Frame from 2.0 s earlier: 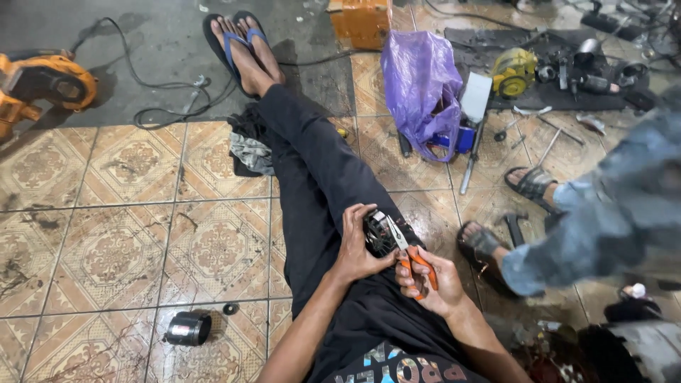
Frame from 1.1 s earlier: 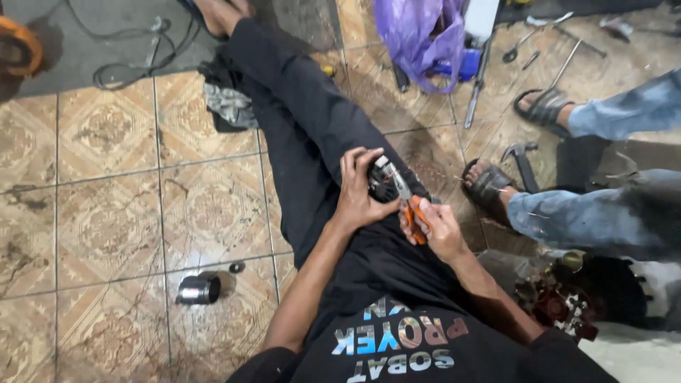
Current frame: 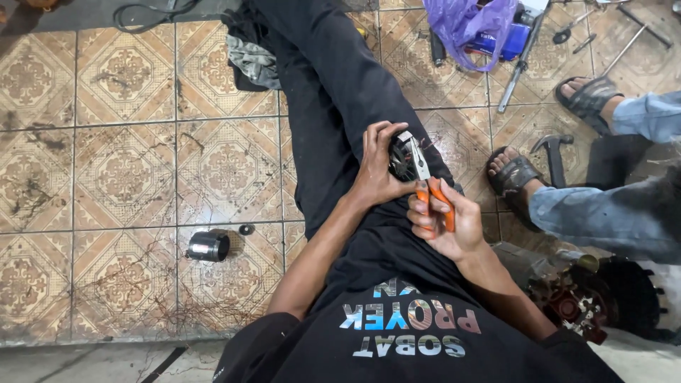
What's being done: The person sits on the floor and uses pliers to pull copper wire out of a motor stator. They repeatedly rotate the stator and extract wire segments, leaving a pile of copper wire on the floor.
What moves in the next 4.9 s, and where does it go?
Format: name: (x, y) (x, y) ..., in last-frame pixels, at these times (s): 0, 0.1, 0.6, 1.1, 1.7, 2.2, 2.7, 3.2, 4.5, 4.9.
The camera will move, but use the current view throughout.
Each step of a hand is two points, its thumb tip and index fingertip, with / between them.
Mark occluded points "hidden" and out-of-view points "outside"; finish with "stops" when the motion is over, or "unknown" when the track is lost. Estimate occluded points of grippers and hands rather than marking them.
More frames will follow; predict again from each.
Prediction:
black round motor stator: (404, 156) (403, 156) (407, 158) (411, 157) (410, 156) (405, 156) (406, 157) (409, 152) (414, 148) (401, 139)
orange-handled needle-nose pliers: (427, 182) (425, 180) (432, 180) (430, 182) (423, 182) (418, 184) (425, 179) (440, 172) (456, 184) (450, 171)
left hand: (425, 185)/(405, 124) (425, 184)/(404, 123) (425, 192)/(408, 123) (432, 188)/(413, 124) (429, 187)/(408, 122) (424, 192)/(406, 122) (428, 189)/(406, 120) (427, 179)/(408, 113) (437, 176)/(408, 107) (428, 153)/(385, 109)
right hand: (440, 181)/(447, 211) (441, 178)/(444, 210) (444, 178)/(452, 205) (445, 182)/(441, 216) (426, 192)/(427, 205) (433, 182)/(411, 188) (442, 176)/(446, 209) (453, 168)/(459, 199) (475, 185)/(473, 215) (462, 180)/(452, 198)

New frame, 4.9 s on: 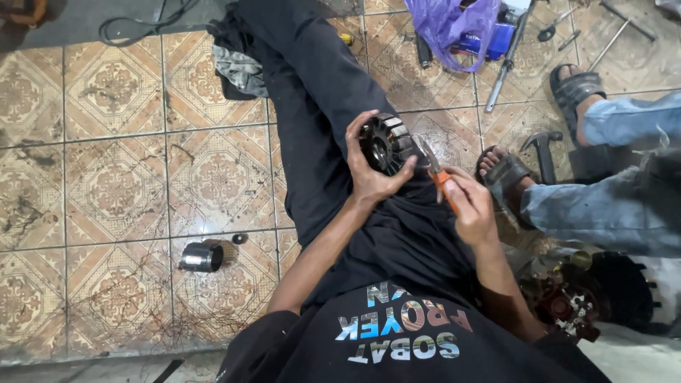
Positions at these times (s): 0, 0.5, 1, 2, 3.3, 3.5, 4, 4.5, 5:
black round motor stator: (386, 144) (384, 144) (382, 143) (383, 143) (378, 140) (378, 139) (369, 139) (335, 136) (340, 137)
left hand: (413, 157)/(369, 115) (413, 156)/(365, 117) (411, 154)/(362, 117) (411, 155)/(362, 116) (408, 148)/(357, 115) (406, 145)/(355, 115) (399, 144)/(346, 117) (354, 132)/(310, 123) (363, 135)/(316, 122)
right hand: (449, 182)/(440, 200) (434, 179)/(433, 198) (435, 179)/(432, 200) (437, 179)/(433, 205) (443, 180)/(430, 183) (445, 181)/(438, 197) (445, 184)/(452, 209) (447, 185)/(451, 195) (443, 185)/(448, 200)

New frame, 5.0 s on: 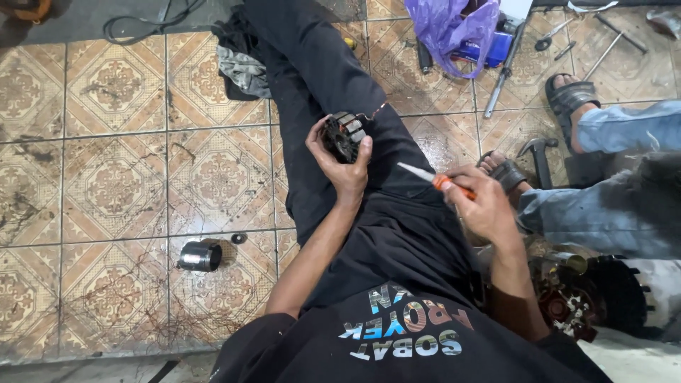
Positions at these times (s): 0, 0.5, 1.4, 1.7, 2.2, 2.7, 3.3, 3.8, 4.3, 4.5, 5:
black round motor stator: (345, 137) (372, 145) (390, 144) (396, 146) (401, 149) (404, 149) (410, 150) (397, 152) (400, 150) (396, 152) (397, 155)
orange-handled needle-nose pliers: (438, 181) (426, 170) (427, 159) (436, 159) (439, 171) (433, 169) (435, 172) (438, 171) (433, 169) (429, 171) (436, 168)
thin kinked copper wire strand: (375, 112) (403, 134) hidden hidden hidden hidden hidden hidden hidden hidden hidden
left hand: (368, 136)/(321, 122) (399, 155)/(349, 124) (420, 157)/(372, 121) (424, 160)/(377, 116) (425, 174)/(393, 114) (421, 176)/(395, 115) (418, 183)/(409, 118) (422, 175)/(389, 119) (422, 171)/(389, 119) (420, 175)/(388, 123) (419, 183)/(394, 124)
right hand: (445, 187)/(449, 202) (434, 177)/(433, 192) (429, 170)/(433, 172) (442, 167)/(439, 182) (451, 166)/(442, 182) (450, 162)/(447, 187) (456, 170)/(448, 187) (438, 181)/(441, 192) (429, 177)/(434, 177) (431, 177)/(429, 201) (447, 170)/(446, 192)

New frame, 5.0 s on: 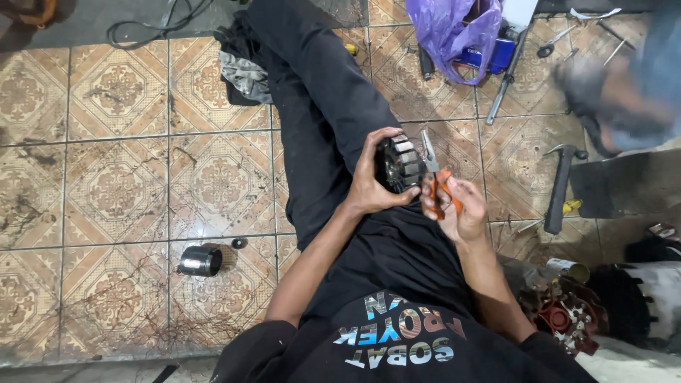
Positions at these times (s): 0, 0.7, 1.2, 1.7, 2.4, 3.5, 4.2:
black round motor stator: (398, 163) (408, 164) (402, 166) (402, 167) (406, 170) (408, 176) (409, 170)
orange-handled needle-nose pliers: (437, 176) (445, 164) (445, 173) (438, 172) (437, 180) (436, 196) (432, 192)
left hand: (420, 191)/(396, 131) (427, 190)/(406, 133) (423, 190)/(400, 133) (420, 192)/(402, 137) (427, 190)/(403, 138) (427, 197)/(408, 148) (430, 191)/(408, 138)
right hand: (449, 178)/(447, 200) (447, 169)/(445, 199) (446, 183)/(461, 199) (442, 176)/(445, 200) (435, 187)/(443, 192) (452, 191)/(453, 215) (427, 202)/(432, 206)

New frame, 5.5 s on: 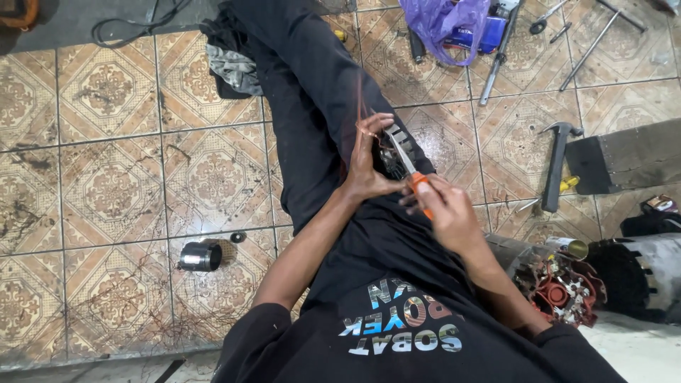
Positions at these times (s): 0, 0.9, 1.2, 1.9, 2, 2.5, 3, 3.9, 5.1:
black round motor stator: (396, 152) (398, 151) (391, 148) (397, 151) (395, 149) (386, 142) (392, 144) (395, 148) (410, 154)
orange-handled needle-nose pliers: (416, 178) (413, 182) (410, 189) (446, 148) (446, 142) (440, 139) (435, 155) (439, 147) (476, 148)
thin kinked copper wire strand: (360, 112) (323, 168) (332, 183) hidden hidden hidden hidden hidden hidden
left hand: (418, 182)/(391, 122) (421, 182)/(395, 118) (415, 171)/(387, 114) (417, 173)/(395, 119) (417, 171)/(392, 117) (406, 163)/(381, 106) (411, 166)/(387, 110) (415, 170)/(393, 116) (424, 180)/(411, 121)
right hand: (410, 185)/(407, 205) (413, 191)/(412, 210) (414, 196)/(407, 216) (463, 150)/(465, 176) (461, 145)/(464, 171) (459, 136)/(446, 148) (435, 161)/(446, 179) (442, 156)/(451, 175) (494, 155)/(483, 165)

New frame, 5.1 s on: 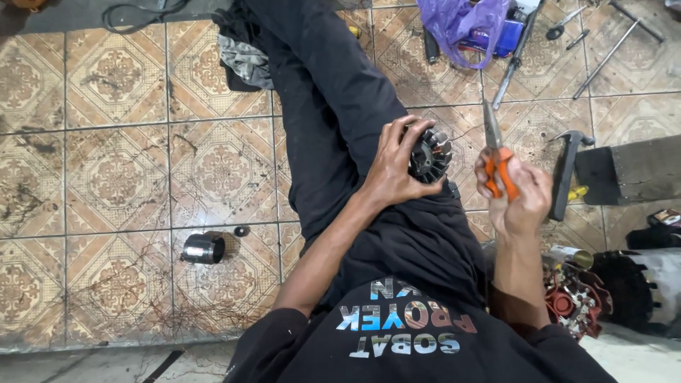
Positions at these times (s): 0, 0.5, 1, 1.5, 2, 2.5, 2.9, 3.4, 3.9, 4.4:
black round motor stator: (429, 155) (421, 153) (416, 153) (419, 154) (430, 150) (413, 148) (416, 142) (421, 141) (417, 145) (435, 152)
orange-handled needle-nose pliers: (497, 152) (466, 171) (440, 184) (443, 172) (436, 177) (456, 179) (459, 168) (453, 164) (456, 166) (470, 158)
thin kinked copper wire strand: hidden hidden hidden hidden (355, 102) (349, 72) (347, 65) (335, 42) hidden hidden
left hand: (442, 182)/(433, 122) (440, 174)/(422, 119) (434, 178)/(416, 121) (441, 182)/(424, 121) (445, 179)/(431, 119) (434, 173)/(413, 116) (434, 165)/(414, 109) (443, 161)/(416, 108) (438, 171)/(415, 114) (451, 175)/(437, 118)
right hand: (516, 161)/(503, 170) (475, 174)/(473, 197) (459, 186)/(467, 211) (461, 171)/(462, 202) (437, 183)/(428, 204) (475, 177)/(478, 210) (476, 166)/(465, 187) (450, 177)/(454, 183) (475, 161)/(475, 191) (487, 165)/(470, 177)

